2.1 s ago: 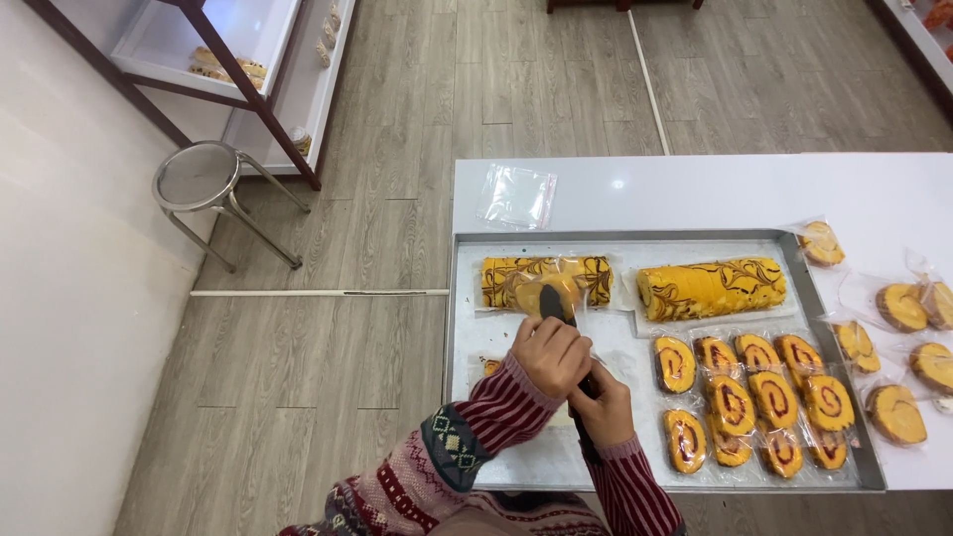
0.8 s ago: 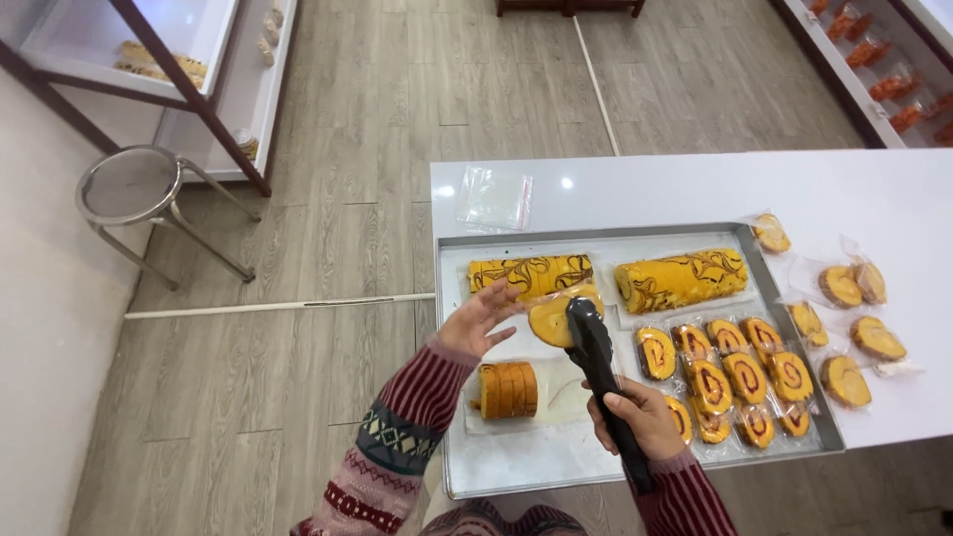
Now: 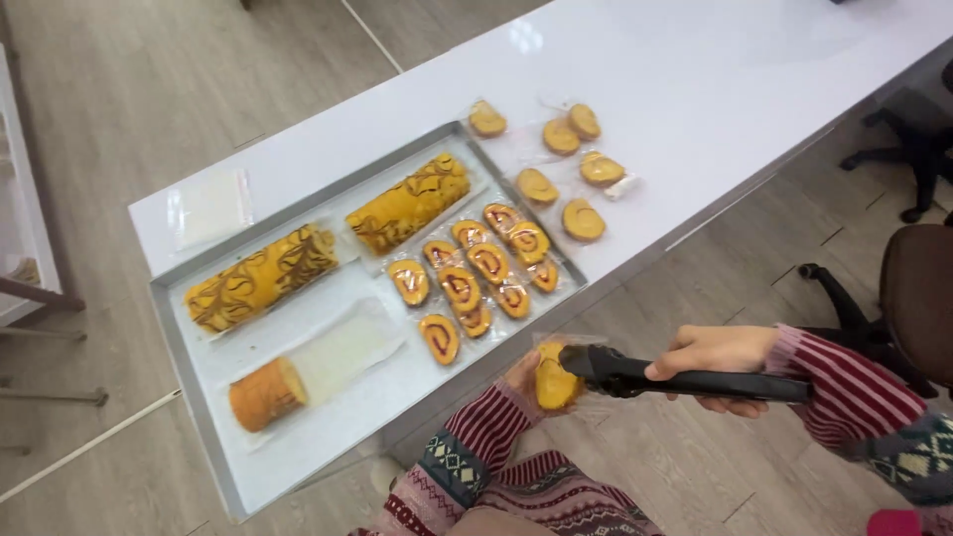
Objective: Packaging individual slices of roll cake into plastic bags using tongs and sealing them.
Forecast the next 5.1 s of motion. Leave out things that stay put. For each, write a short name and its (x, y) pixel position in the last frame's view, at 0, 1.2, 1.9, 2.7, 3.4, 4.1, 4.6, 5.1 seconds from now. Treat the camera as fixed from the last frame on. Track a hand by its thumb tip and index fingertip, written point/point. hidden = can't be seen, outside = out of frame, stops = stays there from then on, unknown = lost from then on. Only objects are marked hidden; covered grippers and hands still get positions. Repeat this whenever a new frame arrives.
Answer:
black tongs: (677, 378) (794, 111) (558, 234) (388, 341) (382, 357) stops
yellow roll cake slice: (554, 377) (676, 201) (529, 380) (238, 501) (273, 463) (279, 462) (403, 356) (524, 274)
clear plastic bag: (563, 377) (673, 189) (514, 375) (228, 484) (264, 445) (270, 447) (389, 338) (511, 250)
left hand: (537, 354)/(561, 348) (634, 217)/(630, 200) (504, 394)/(504, 389) (201, 523)/(210, 515) (236, 479)/(246, 472) (242, 480)/(253, 472) (369, 357)/(356, 345) (496, 256)/(484, 253)
right hand: (647, 375)/(683, 404) (834, 112)/(728, 146) (577, 258)/(545, 232) (402, 370)/(405, 308) (382, 397)/(393, 324) (398, 394)/(404, 331) (431, 316)/(422, 314) (551, 224)/(535, 231)

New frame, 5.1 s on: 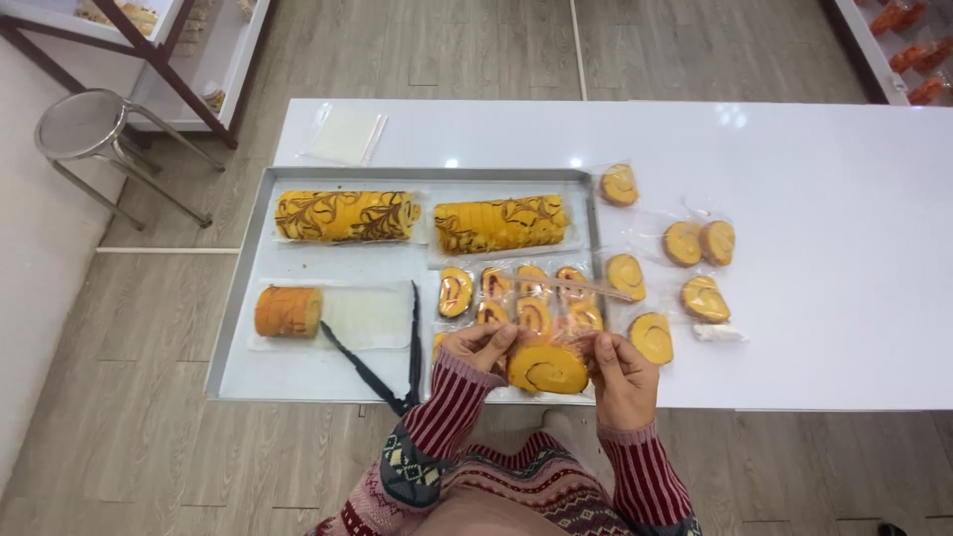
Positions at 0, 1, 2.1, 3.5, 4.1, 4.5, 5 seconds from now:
yellow roll cake slice: (548, 369) (652, 325) (731, 352) (780, 300) stops
clear plastic bag: (551, 339) (660, 298) (750, 330) (777, 294) stops
crumpled white tissue: (716, 333) (716, 333) (716, 333) (716, 333) (716, 367) (718, 379) (786, 373)
left hand: (528, 340)/(522, 326) (621, 297)/(631, 297) (655, 302)/(656, 298) (508, 360)/(502, 362) (674, 390)/(658, 363) (722, 393)/(717, 386) (692, 379)/(688, 383)
right hand: (608, 338)/(589, 333) (713, 328)/(698, 323) (742, 342)/(734, 327) (719, 347)/(745, 321) (717, 380)/(722, 375) (715, 399)/(718, 393) (780, 388)/(796, 393)

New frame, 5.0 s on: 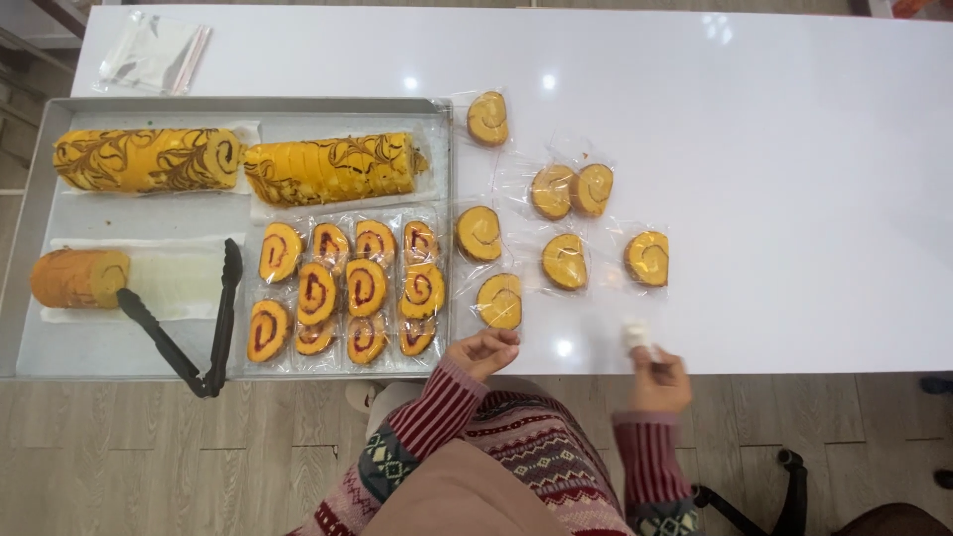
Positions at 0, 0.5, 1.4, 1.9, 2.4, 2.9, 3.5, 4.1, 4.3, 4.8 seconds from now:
crumpled white tissue: (639, 337) (669, 314) (570, 316) (551, 369) (548, 363) (541, 350) (594, 292) (605, 314) (502, 384) (595, 308)
left hand: (518, 349)/(519, 352) (481, 330)/(507, 340) (465, 344)/(469, 336) (448, 347)/(453, 344) (452, 341)/(457, 342) (451, 336)/(454, 342) (453, 338)/(452, 328) (436, 342)/(440, 333) (432, 334)/(448, 336) (383, 363)/(381, 387)
right hand: (637, 350)/(652, 355) (665, 330)/(675, 332) (572, 336)/(574, 341) (549, 378)/(556, 387) (569, 369)/(569, 376) (553, 359)/(550, 362) (596, 310)/(608, 315) (600, 336)/(610, 342) (526, 384)/(533, 390) (587, 333)/(610, 319)

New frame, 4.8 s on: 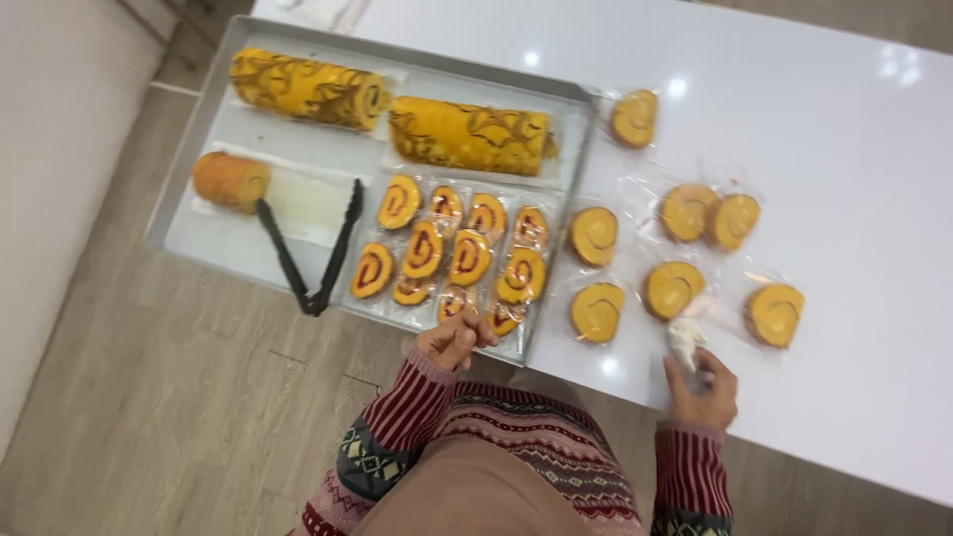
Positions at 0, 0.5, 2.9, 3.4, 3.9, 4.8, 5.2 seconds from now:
stack of clear plastic bags: (316, 10) (316, 10) (316, 10) outside outside outside outside
left hand: (469, 334)/(461, 356) (178, 282)/(190, 256) (327, 4)/(342, 10) outside outside (327, 1)/(331, 2) outside
right hand: (670, 365)/(699, 359) (463, 300)/(465, 291) unknown

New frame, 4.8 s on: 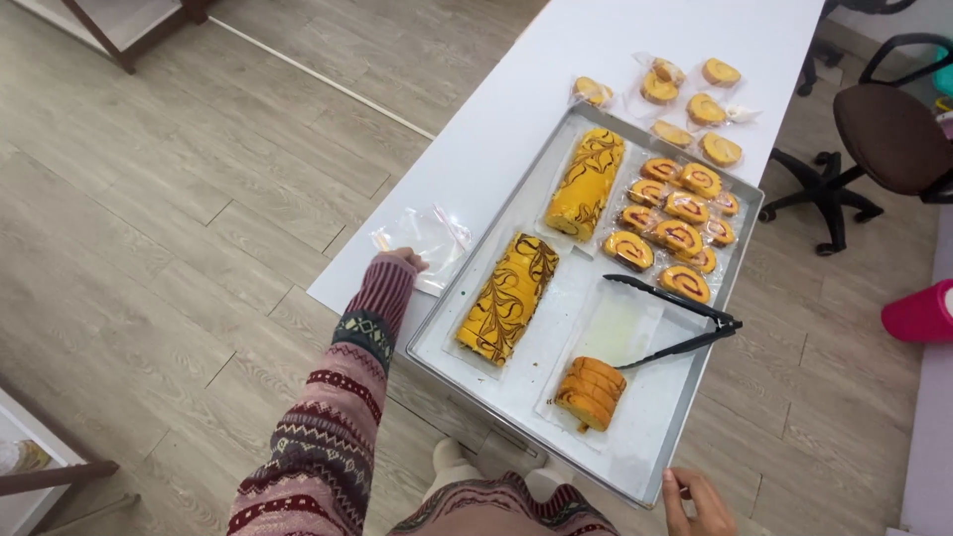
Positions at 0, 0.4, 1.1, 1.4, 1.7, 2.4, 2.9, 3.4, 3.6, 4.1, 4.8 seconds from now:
black tongs: (673, 322) (673, 322) (673, 322) (673, 322) (673, 322) (651, 320) (747, 442) (723, 444) (715, 457) (737, 485) (694, 499)
clear plastic bag: (410, 243) (415, 212) (594, 404) (638, 406) (582, 455) (519, 499) (604, 431) (682, 437) (707, 443) (721, 476) (690, 482)
left hand: (422, 270)/(419, 270) (401, 220)/(396, 230) (496, 361)/(491, 352) (600, 460)/(639, 427) (605, 483)/(586, 459) (562, 514)/(515, 480) (626, 466)/(580, 432) (706, 475)/(660, 424) (721, 488)/(674, 422) outside/(668, 442) (674, 499)/(653, 438)
right hand: (669, 472)/(667, 478) (675, 439)/(683, 432) (680, 405)/(685, 400) (669, 463)/(679, 457) (696, 475)/(712, 416) (674, 350)/(679, 295) (746, 462)/(755, 427) (736, 481)/(718, 442) (734, 489)/(709, 458) (779, 522)/(724, 502) (719, 486)/(681, 515)

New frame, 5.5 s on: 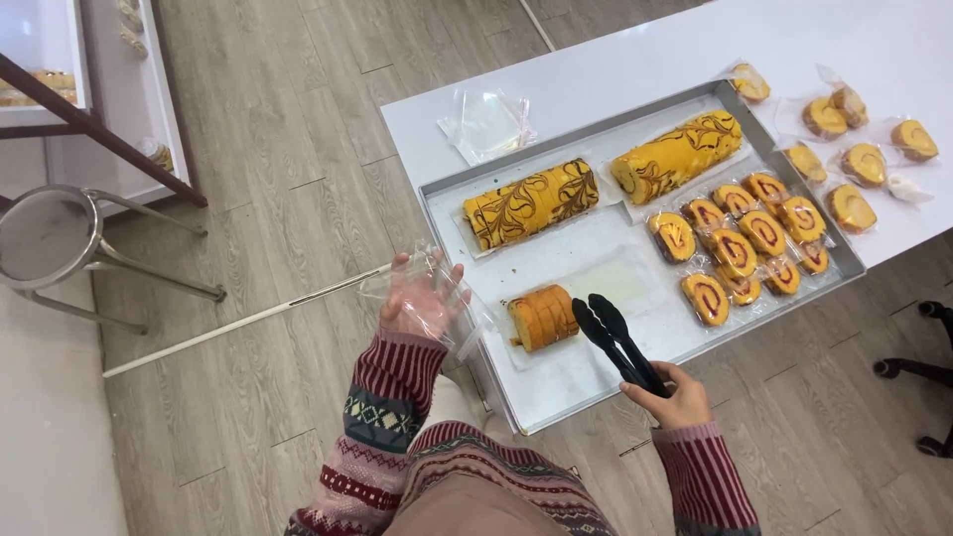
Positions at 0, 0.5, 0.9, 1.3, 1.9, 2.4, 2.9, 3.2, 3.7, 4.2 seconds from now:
black tongs: (625, 353) (621, 344) (636, 324) (634, 311) (624, 295) (646, 317) (666, 338) (675, 373) (689, 422) (678, 407)
clear plastic bag: (426, 301) (413, 310) (393, 317) (387, 311) (372, 278) (374, 185) (439, 217) (476, 235) (536, 265) (574, 300)
yellow roll cake slice: hidden (562, 309) (570, 307) (571, 307) (583, 308) (597, 311) (609, 307) (608, 328) (625, 360) (616, 359)
left hand: (394, 296)/(398, 252) (374, 305)/(380, 265) (353, 314)/(359, 274) (350, 318)/(356, 275) (340, 269)/(347, 254) (394, 199)/(359, 167) unknown
right hand: (622, 390)/(647, 369) (634, 378)/(648, 354) (661, 356)/(667, 336) (670, 329)/(665, 316) (666, 305)/(657, 301) (691, 344)/(666, 325) (700, 368)/(676, 352) (698, 400)/(674, 377) (710, 453)/(682, 419) (709, 445)/(688, 410)

